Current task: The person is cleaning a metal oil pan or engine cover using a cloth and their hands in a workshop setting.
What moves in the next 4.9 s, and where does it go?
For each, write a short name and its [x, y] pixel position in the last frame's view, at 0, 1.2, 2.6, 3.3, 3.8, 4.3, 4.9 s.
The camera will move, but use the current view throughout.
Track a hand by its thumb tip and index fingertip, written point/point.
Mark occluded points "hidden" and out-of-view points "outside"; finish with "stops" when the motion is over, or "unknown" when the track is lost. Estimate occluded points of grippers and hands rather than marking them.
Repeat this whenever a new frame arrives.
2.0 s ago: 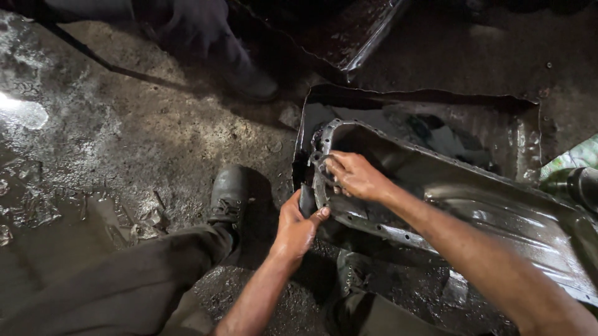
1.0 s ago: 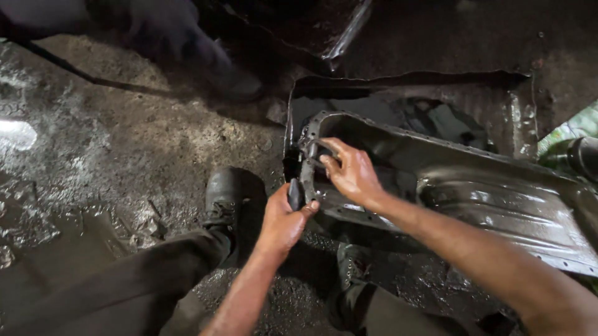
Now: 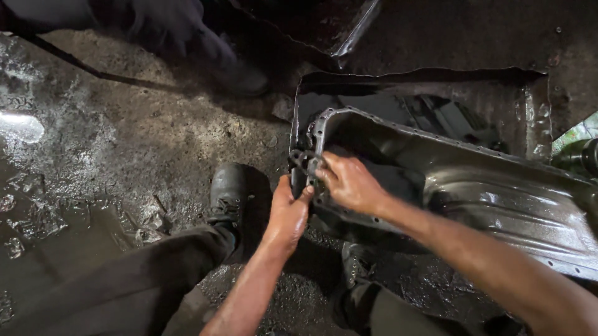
small dirty cloth: [310, 166] [308, 165] [322, 167] [308, 178] [310, 170] [300, 161] [314, 166]
flat dark scraper piece: [297, 183] [296, 187] [301, 194] [296, 201] stops
left hand: [313, 186]/[308, 180] [314, 196]/[315, 182] [322, 209]/[318, 194] [319, 210]/[311, 190] [320, 211]/[313, 193] [318, 211]/[314, 188] [316, 211]/[314, 185]
right hand: [320, 169]/[320, 165] [324, 165]/[330, 160] [328, 177]/[330, 173] [315, 188]/[315, 178] [315, 178]/[313, 170] [313, 167]/[317, 161] [323, 172]/[321, 170]

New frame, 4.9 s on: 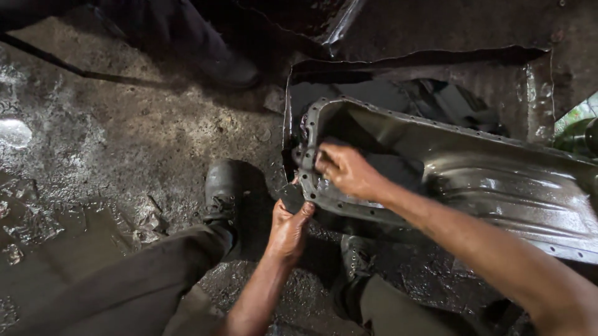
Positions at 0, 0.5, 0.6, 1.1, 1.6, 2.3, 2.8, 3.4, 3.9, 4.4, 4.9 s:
small dirty cloth: [310, 158] [308, 162] [308, 167] [312, 169] [306, 173] [316, 168] [324, 177] [324, 180] [322, 178] [327, 181] [330, 193]
right hand: [320, 163]/[317, 161] [315, 167]/[306, 166] [317, 170]/[308, 170] [324, 176]/[308, 170] [330, 178]/[305, 164] [330, 175]/[309, 164] [336, 183]/[312, 169] [326, 186]/[313, 183] [323, 182]/[314, 182] [341, 184]/[320, 188] [351, 185]/[329, 190]

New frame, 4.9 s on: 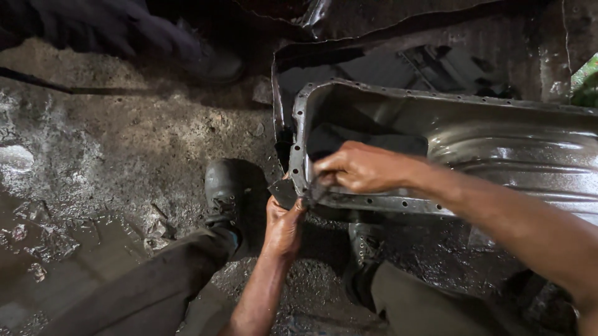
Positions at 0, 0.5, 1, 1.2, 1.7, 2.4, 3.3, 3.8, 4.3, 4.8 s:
metal oil pan: [449, 152] [452, 154] [451, 153] [452, 154] [450, 160] [451, 159] [445, 164] [445, 164] [453, 159] [453, 162]
small dirty cloth: [318, 186] [329, 183] [316, 175] [321, 183] [324, 184] [298, 178] [285, 164] [299, 168] [318, 165] [335, 172]
flat dark scraper piece: [283, 193] [285, 191] [283, 191] [282, 189] [277, 189] [275, 190] [292, 197] [292, 197] [278, 183] [278, 185]
left hand: [311, 196]/[306, 174] [308, 201]/[304, 172] [308, 196]/[306, 174] [309, 198]/[303, 173] [294, 190]/[298, 170] [294, 190]/[300, 175] [288, 183]/[294, 178] [288, 181]/[297, 181] [291, 179]/[299, 175] [291, 179]/[300, 176]
right hand: [339, 175]/[317, 183] [353, 179]/[330, 186] [329, 177]/[321, 185] [341, 177]/[321, 182] [346, 174]/[319, 174] [320, 169]/[296, 164] [307, 168]/[290, 159] [309, 169]/[293, 166] [330, 175]/[321, 176] [336, 178]/[331, 178]

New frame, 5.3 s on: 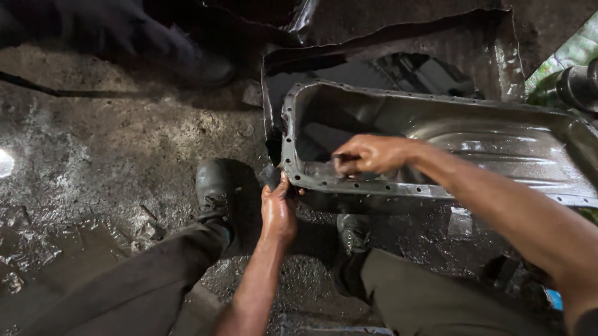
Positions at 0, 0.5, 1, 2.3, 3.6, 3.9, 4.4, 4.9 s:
metal oil pan: [431, 149] [436, 155] [435, 159] [425, 160] [388, 145] [374, 151] [371, 153] [365, 149]
small dirty cloth: [342, 166] [336, 170] [345, 175] [315, 186] [270, 146] [267, 145] [273, 145] [272, 151]
flat dark scraper piece: [272, 176] [266, 175] [270, 176] [284, 161] [268, 159] [261, 160] [258, 156] [260, 166]
left hand: [284, 172]/[291, 168] [281, 170]/[289, 166] [285, 175]/[285, 174] [298, 161]/[299, 155] [283, 153]/[284, 150] [270, 149]/[266, 148] [271, 149]/[262, 145] [273, 160]/[265, 156]
right hand: [340, 171]/[343, 179] [335, 171]/[335, 172] [348, 171]/[339, 157] [310, 183]/[316, 180] [277, 145]/[271, 132] [273, 146]/[259, 135] [277, 148]/[273, 134] [275, 149]/[273, 143]

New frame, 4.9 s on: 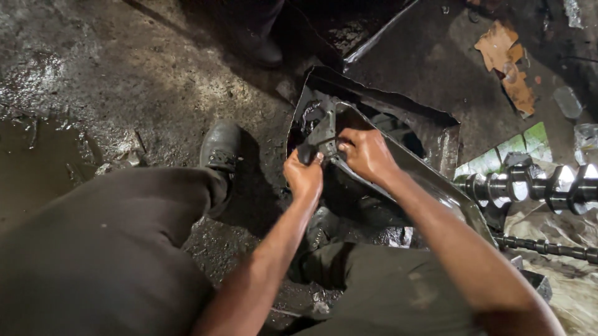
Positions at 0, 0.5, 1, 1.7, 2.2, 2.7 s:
metal oil pan: [406, 177] [407, 177] [407, 181] [414, 184] [417, 188] [430, 190]
small dirty cloth: [335, 146] [335, 150] [337, 156] [326, 136] [326, 145] [337, 140]
flat dark scraper piece: [306, 152] [304, 159] [308, 167] [300, 139] [300, 146] [305, 143]
left hand: [321, 153]/[314, 147] [322, 157]/[316, 157] [326, 164]/[321, 162] [313, 140]/[307, 136] [316, 147]/[309, 144] [324, 144]/[318, 139]
right hand: [341, 145]/[338, 139] [339, 151]/[336, 142] [342, 155]/[338, 147] [335, 135]/[330, 126] [335, 142]/[332, 133] [344, 143]/[341, 129]

